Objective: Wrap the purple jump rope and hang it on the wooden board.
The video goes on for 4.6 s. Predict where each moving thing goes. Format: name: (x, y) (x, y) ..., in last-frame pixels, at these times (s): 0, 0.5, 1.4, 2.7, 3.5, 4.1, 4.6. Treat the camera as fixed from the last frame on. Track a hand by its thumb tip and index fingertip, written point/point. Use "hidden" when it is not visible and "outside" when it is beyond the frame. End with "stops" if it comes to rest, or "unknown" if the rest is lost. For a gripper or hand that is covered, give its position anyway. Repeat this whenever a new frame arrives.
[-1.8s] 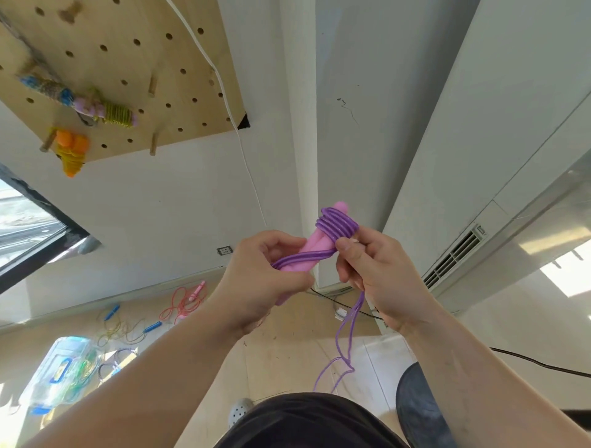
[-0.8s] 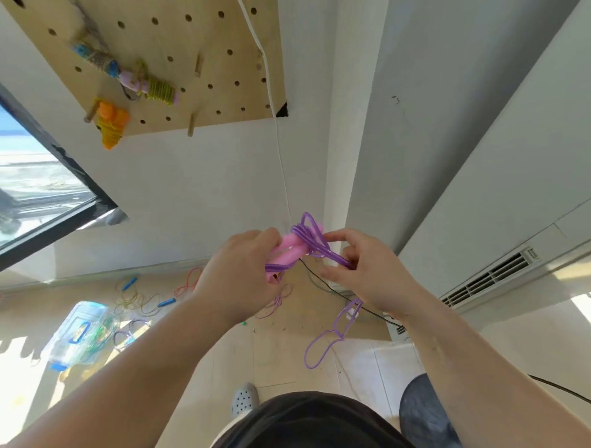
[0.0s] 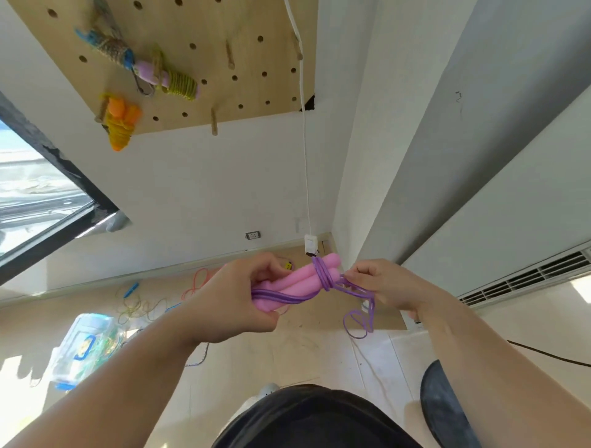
purple jump rope with pink handles: (292, 286) (228, 269) (215, 292) (214, 253) (219, 270) (219, 281) (235, 271)
left hand: (271, 317)/(286, 286) (219, 295)/(224, 269) (193, 284)/(206, 279) (202, 261)/(209, 250) (206, 278)/(208, 274) (208, 312)/(215, 297) (236, 277)/(235, 271)
right hand: (341, 276)/(342, 286) (261, 270)/(261, 232) (273, 264)/(279, 263) (207, 284)/(226, 294) (250, 255)/(263, 277) (227, 251)/(227, 265) (245, 245)/(238, 253)

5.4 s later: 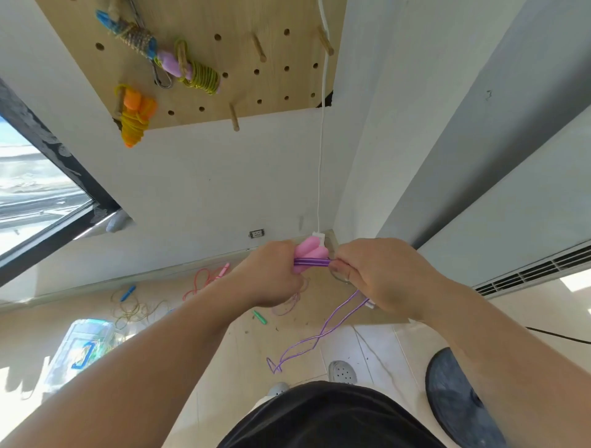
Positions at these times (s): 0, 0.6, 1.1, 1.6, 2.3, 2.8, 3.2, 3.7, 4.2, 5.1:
purple jump rope with pink handles: (304, 258) (367, 279) (354, 240) (363, 205) (366, 210) (373, 203) (406, 254) (358, 232) (395, 208) (398, 237)
left hand: (296, 271)/(293, 267) (358, 297)/(354, 283) (329, 243)/(329, 242) (351, 229)/(349, 219) (374, 230)/(368, 212) (380, 222)/(381, 208) (400, 275)/(408, 265) (329, 240)/(328, 245) (384, 236)/(395, 222) (419, 242)/(395, 235)
right hand: (331, 259)/(357, 275) (387, 259)/(393, 268) (365, 219)/(394, 229) (403, 189)/(396, 197) (425, 187)/(412, 207) (444, 193)/(440, 209) (420, 244)/(411, 247) (376, 225)/(385, 229) (437, 189)/(434, 191) (417, 205)/(414, 217)

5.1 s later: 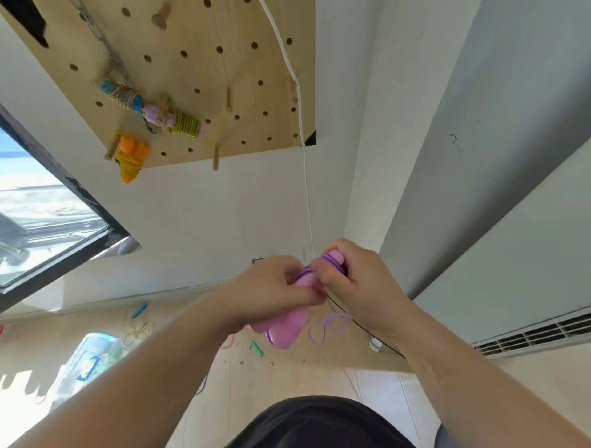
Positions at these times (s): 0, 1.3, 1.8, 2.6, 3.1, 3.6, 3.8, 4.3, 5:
purple jump rope with pink handles: (303, 294) (338, 260) (337, 268) (342, 247) (336, 249) (337, 255) (341, 270) (344, 345) (316, 255)
left hand: (324, 300)/(313, 289) (345, 282)/(324, 265) (354, 282)/(339, 267) (332, 275)/(327, 247) (344, 280)/(333, 252) (346, 284)/(341, 259) (340, 300)/(344, 270) (328, 367)/(356, 348) (317, 277)/(311, 259)
right hand: (313, 263)/(325, 273) (370, 247)/(368, 241) (359, 248)/(353, 219) (352, 226)/(347, 232) (366, 239)/(364, 215) (374, 256)/(368, 237) (374, 268)/(368, 270) (336, 272)/(338, 277) (355, 253)/(355, 260)

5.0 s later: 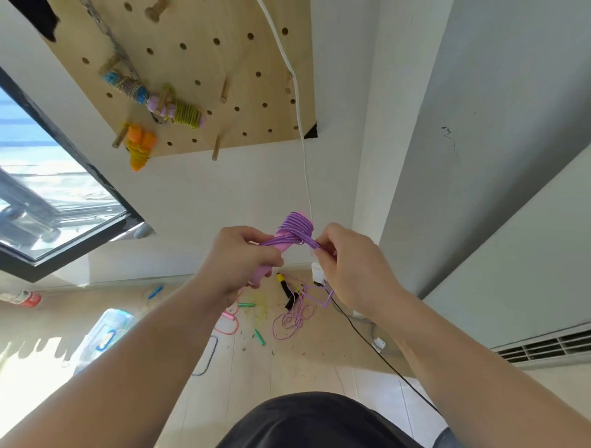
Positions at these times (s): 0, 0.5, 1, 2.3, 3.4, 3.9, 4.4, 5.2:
purple jump rope with pink handles: (280, 245) (275, 238) (281, 238) (285, 247) (314, 319) (299, 262) (308, 239) (306, 322)
left hand: (279, 266)/(277, 249) (278, 251)/(273, 241) (282, 252)/(279, 240) (288, 260)/(278, 255) (312, 336)/(315, 323) (302, 279)/(284, 270) (307, 246)/(312, 243) (297, 339)/(292, 328)
right hand: (318, 245)/(318, 252) (336, 243)/(325, 244) (344, 238)/(342, 252) (331, 265)/(323, 249) (325, 275)/(339, 275) (323, 273)/(313, 264) (341, 254)/(330, 265) (316, 276)/(327, 287)

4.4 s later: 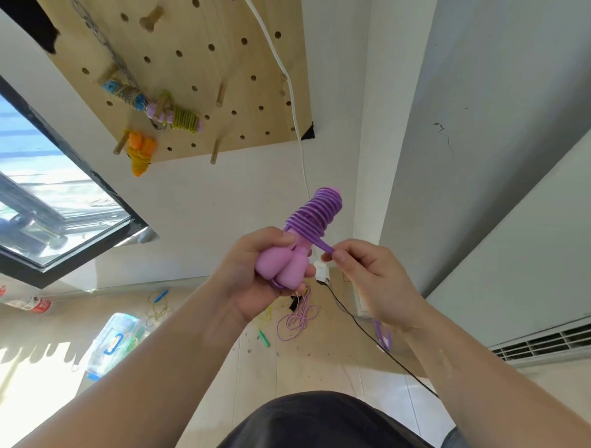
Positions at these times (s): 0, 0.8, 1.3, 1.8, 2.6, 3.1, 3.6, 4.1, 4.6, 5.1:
purple jump rope with pink handles: (300, 237) (302, 319) (290, 260) (316, 250) (313, 285) (284, 269) (277, 293) (271, 277) (264, 271) (284, 289)
left hand: (299, 244)/(305, 241) (293, 336)/(288, 326) (292, 268)/(290, 267) (315, 259)/(329, 257) (300, 305)/(311, 228) (292, 271)/(289, 268) (282, 271)/(286, 288) (265, 254)/(284, 268) (251, 245)/(269, 259) (290, 257)/(303, 246)
right hand: (334, 252)/(323, 263) (311, 274)/(322, 284) (310, 276)/(305, 275) (323, 265)/(337, 225) (313, 273)/(329, 292) (311, 274)/(299, 264) (313, 313)/(301, 308) (325, 244)/(314, 238) (300, 266)/(310, 282) (289, 257)/(290, 271)

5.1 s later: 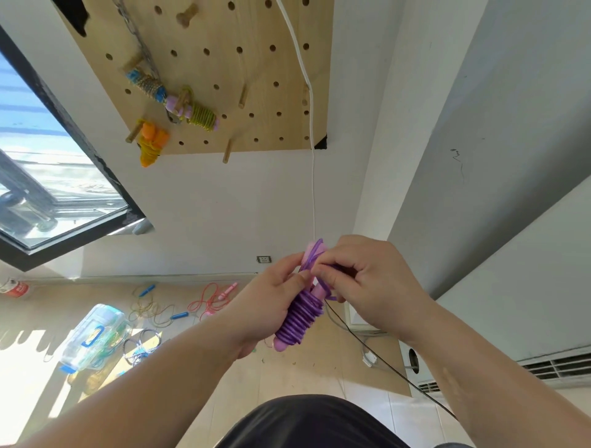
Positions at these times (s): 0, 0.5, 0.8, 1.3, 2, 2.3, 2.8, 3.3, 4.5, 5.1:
purple jump rope with pink handles: (305, 296) (319, 263) (318, 255) (315, 278) (315, 284) (321, 283) (316, 286) (325, 282) (275, 266) (203, 220)
left hand: (311, 264)/(324, 255) (347, 279)/(338, 234) (341, 254)/(337, 232) (326, 271)/(336, 254) (330, 299)/(334, 263) (323, 257)/(332, 272) (328, 263)/(335, 268) (326, 256)/(334, 263) (266, 222)/(298, 246) (190, 196)/(216, 200)
right hand: (315, 264)/(314, 277) (339, 242)/(344, 251) (338, 254)/(341, 242) (353, 257)/(350, 258) (335, 266)/(343, 269) (334, 251)/(342, 270) (335, 254)/(345, 253) (334, 254)/(360, 234) (300, 259)/(305, 221) (215, 205)/(210, 206)

